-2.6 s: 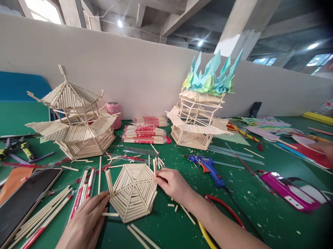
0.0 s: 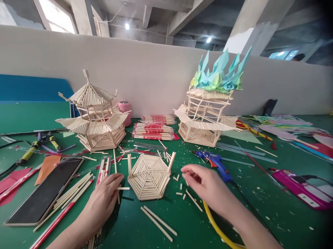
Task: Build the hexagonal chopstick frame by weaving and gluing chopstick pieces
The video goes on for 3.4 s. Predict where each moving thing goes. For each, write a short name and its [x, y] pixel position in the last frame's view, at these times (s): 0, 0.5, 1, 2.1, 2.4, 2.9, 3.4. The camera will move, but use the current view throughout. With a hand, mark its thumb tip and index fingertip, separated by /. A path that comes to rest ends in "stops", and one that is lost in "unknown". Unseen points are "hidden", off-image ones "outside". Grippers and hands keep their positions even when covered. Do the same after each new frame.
hexagonal chopstick frame: [149, 176] [149, 175] [149, 171] [144, 167] [142, 167] [147, 176] [148, 177]
left hand: [117, 187]/[125, 177] [120, 186]/[130, 177] [122, 182]/[131, 173] [124, 171]/[129, 169] [124, 170]/[127, 168] [121, 188]/[129, 181] [121, 199]/[131, 190]
right hand: [184, 175]/[180, 175] [171, 193]/[164, 183] [170, 198]/[164, 181] [168, 168]/[165, 158] [167, 171]/[164, 159] [172, 171]/[162, 166] [175, 176]/[167, 165]

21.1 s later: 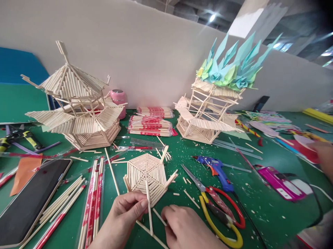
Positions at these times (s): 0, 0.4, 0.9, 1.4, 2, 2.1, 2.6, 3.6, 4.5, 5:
cut wooden chopstick piece: [149, 209] [151, 209] [150, 210] [150, 210] [150, 211] [150, 211] [150, 212] [149, 212] [154, 197] [154, 196]
cut wooden chopstick piece: [160, 217] [160, 210] [152, 209] [151, 209] [151, 210] [150, 210] [151, 211] [150, 211] [154, 197] [154, 196]
cut wooden chopstick piece: [153, 235] [153, 235] [153, 235] [153, 235] [153, 235] [153, 235] [153, 235] [153, 235] [158, 230] [150, 221]
left hand: [151, 199]/[150, 206] [153, 200]/[152, 209] [153, 199]/[153, 211] [153, 202]/[153, 213] [152, 201]/[153, 213] [152, 201]/[153, 213] [153, 201]/[153, 212] [152, 200]/[152, 211] [159, 212]/[157, 220] [159, 209]/[152, 224]
right hand: [173, 224]/[165, 224] [160, 204]/[162, 207] [152, 200]/[157, 206] [152, 198]/[156, 206] [151, 197]/[156, 206] [151, 198]/[157, 206] [150, 197]/[157, 207] [151, 191]/[150, 198] [154, 187]/[156, 197] [153, 185]/[155, 196]

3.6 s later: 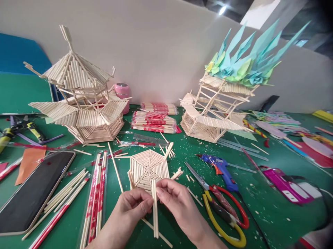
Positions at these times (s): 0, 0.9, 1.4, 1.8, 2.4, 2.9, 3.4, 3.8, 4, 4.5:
cut wooden chopstick piece: [153, 208] [158, 194] [158, 193] [158, 192] [159, 212] [157, 214] [156, 213] [156, 210] stops
cut wooden chopstick piece: [156, 208] [161, 194] [160, 193] [161, 192] [162, 212] [159, 214] [158, 213] stops
cut wooden chopstick piece: [159, 234] [162, 227] [154, 217] stops
left hand: [156, 197]/[155, 207] [164, 209]/[161, 216] [164, 206]/[155, 220] [163, 205]/[154, 221] [156, 198]/[157, 209] [156, 198]/[157, 215] [155, 197]/[156, 212] [154, 194]/[156, 210] [154, 195]/[156, 209] [154, 195]/[154, 205]
right hand: [156, 187]/[154, 194] [158, 183]/[160, 194] [158, 181]/[160, 192] [158, 182]/[159, 193] [164, 187]/[159, 194] [161, 191]/[151, 198] [155, 188]/[148, 197] [152, 188]/[146, 191] [152, 190]/[145, 192] [155, 185]/[148, 194]

